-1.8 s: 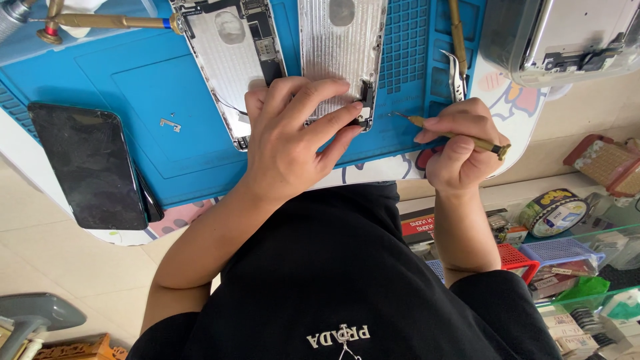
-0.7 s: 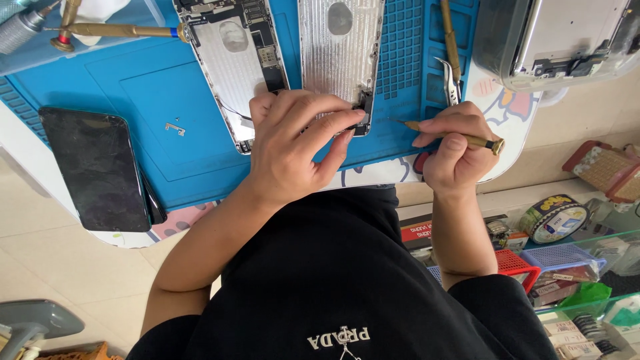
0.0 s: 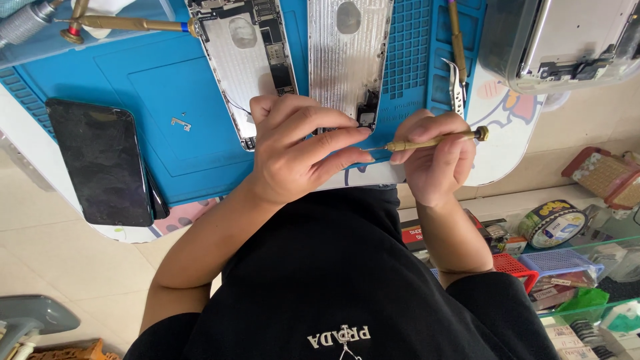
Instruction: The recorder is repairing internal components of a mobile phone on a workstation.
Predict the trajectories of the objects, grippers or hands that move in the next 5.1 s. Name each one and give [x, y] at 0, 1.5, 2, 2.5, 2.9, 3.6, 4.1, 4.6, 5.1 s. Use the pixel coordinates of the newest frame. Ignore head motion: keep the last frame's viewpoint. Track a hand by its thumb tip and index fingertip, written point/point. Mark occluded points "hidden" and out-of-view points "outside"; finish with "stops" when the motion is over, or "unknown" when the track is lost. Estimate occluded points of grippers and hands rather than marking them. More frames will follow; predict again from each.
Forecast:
left hand: [371, 163]/[365, 133] [332, 123]/[354, 120] [335, 125]/[352, 128] [336, 125]/[351, 128] [334, 127]/[351, 129] [330, 128]/[364, 112] [328, 128]/[365, 116] [325, 131]/[360, 119] [321, 124]/[361, 115]
right hand: [460, 142]/[419, 136] [437, 144]/[415, 129] [429, 141]/[408, 130] [427, 140]/[406, 128] [433, 141]/[410, 129] [428, 146]/[405, 133] stops

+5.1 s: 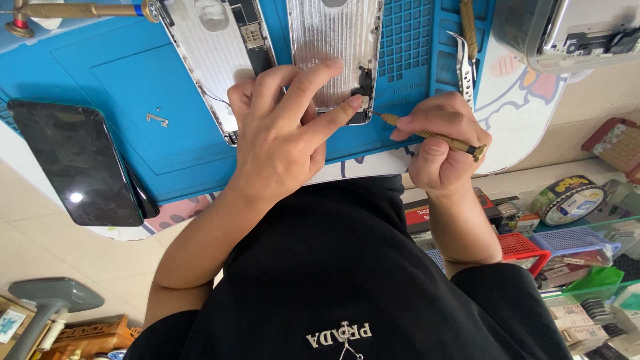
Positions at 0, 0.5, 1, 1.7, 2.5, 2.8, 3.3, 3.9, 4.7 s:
gold precision screwdriver: [430, 135] [431, 135] [432, 136] [428, 137] [451, 124] [434, 100] [422, 94] [457, 85] [229, 167]
left hand: [312, 114]/[356, 103] [309, 116]/[357, 104] [331, 134]/[353, 108] [345, 121]/[352, 110] [345, 126]/[352, 110] [345, 132]/[349, 114] [349, 135]/[348, 114] [349, 139]/[348, 117] [148, 205]/[132, 200]
right hand: [432, 138]/[410, 119] [435, 140]/[410, 120] [436, 140]/[411, 120] [426, 141]/[407, 121] [374, 114]/[402, 127] [363, 111]/[403, 135] [359, 114]/[391, 127] [394, 102]/[411, 116] [229, 195]/[220, 203]

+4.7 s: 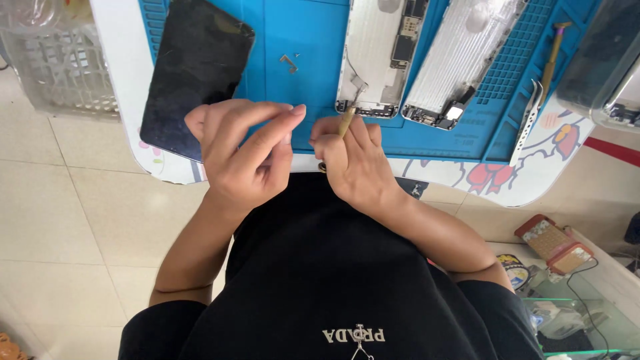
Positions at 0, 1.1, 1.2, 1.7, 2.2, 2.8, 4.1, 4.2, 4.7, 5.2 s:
gold precision screwdriver: [344, 124] [371, 128] [376, 130] [388, 176] [369, 160] [388, 155] [379, 149] [379, 150] [377, 147] [363, 157]
left hand: [292, 123]/[301, 108] [285, 149]/[306, 135] [286, 149]/[307, 134] [289, 177]/[297, 170] [286, 168]/[301, 144] [293, 154]/[309, 144] [329, 154]/[317, 125] [337, 156]/[323, 126] [309, 147]/[303, 132] [313, 147]/[306, 127]
right hand: [325, 151]/[326, 151] [328, 133]/[339, 143] [335, 134]/[343, 141] [402, 195]/[370, 167] [366, 159]/[354, 151] [391, 151]/[369, 145] [388, 144]/[362, 140] [387, 144]/[362, 143] [386, 142]/[359, 138] [355, 155]/[344, 145]

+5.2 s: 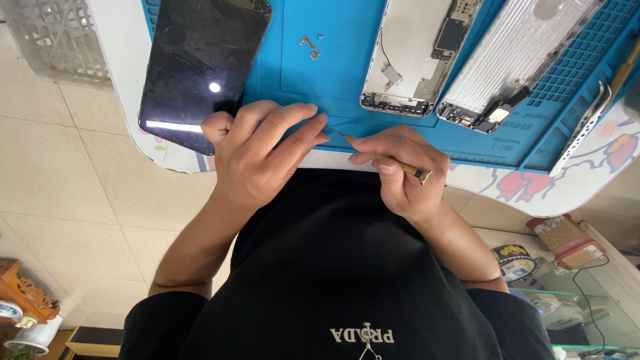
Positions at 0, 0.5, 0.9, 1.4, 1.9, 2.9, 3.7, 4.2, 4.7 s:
gold precision screwdriver: [384, 157] [387, 154] [386, 153] [390, 156] [391, 157] [472, 171] [447, 168] [430, 170] [447, 167]
left hand: [326, 141]/[321, 117] [320, 140]/[330, 122] [317, 137]/[325, 124] [329, 144]/[323, 120] [335, 137]/[333, 127] [373, 140]/[383, 132] [374, 138]/[376, 124] [358, 136]/[378, 128] [376, 140]/[383, 124]
right hand: [377, 156]/[363, 141] [381, 153]/[366, 137] [382, 148]/[368, 138] [393, 156]/[370, 141] [395, 157]/[369, 143] [489, 181]/[450, 156] [447, 172]/[427, 154] [426, 167]/[413, 155] [459, 167]/[430, 152]

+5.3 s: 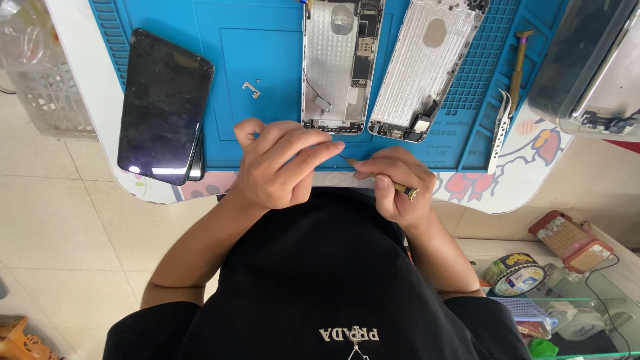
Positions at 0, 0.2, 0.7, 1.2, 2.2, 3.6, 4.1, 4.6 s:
gold precision screwdriver: [379, 176] [380, 175] [395, 177] [396, 176] [398, 178] [475, 155] [474, 155] [469, 154]
left hand: [315, 151]/[335, 144] [316, 151]/[336, 143] [350, 172]/[339, 148] [345, 166]/[338, 155] [344, 166]/[344, 154] [396, 144]/[422, 123] [397, 142]/[418, 123] [396, 141]/[416, 120]
right hand: [377, 167]/[364, 161] [377, 167]/[365, 161] [405, 180]/[379, 166] [405, 177]/[379, 165] [409, 181]/[380, 170] [462, 143]/[457, 139] [447, 141]/[456, 137] [437, 136]/[450, 135]

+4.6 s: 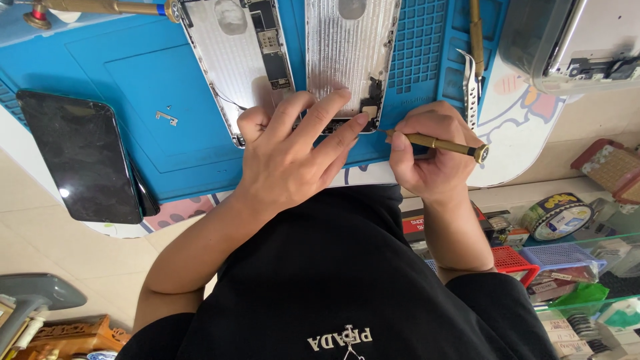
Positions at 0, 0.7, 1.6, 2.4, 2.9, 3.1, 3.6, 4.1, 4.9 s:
gold precision screwdriver: [433, 143] [408, 164] [407, 170] [402, 181] [403, 183] [400, 184] [418, 199] [354, 209] [342, 199]
left hand: [348, 141]/[361, 115] [349, 146]/[358, 117] [352, 153]/[361, 129] [351, 157]/[364, 136] [351, 159]/[363, 137] [350, 162]/[363, 137] [354, 164]/[361, 138] [260, 181]/[272, 167] [213, 228]/[227, 199]
right hand: [393, 127]/[408, 123] [376, 141]/[387, 139] [377, 152]/[443, 148] [394, 191]/[395, 175] [394, 186]/[410, 182] [379, 189]/[406, 190] [399, 192]/[415, 192] [350, 209]/[352, 201] [336, 191]/[341, 193]

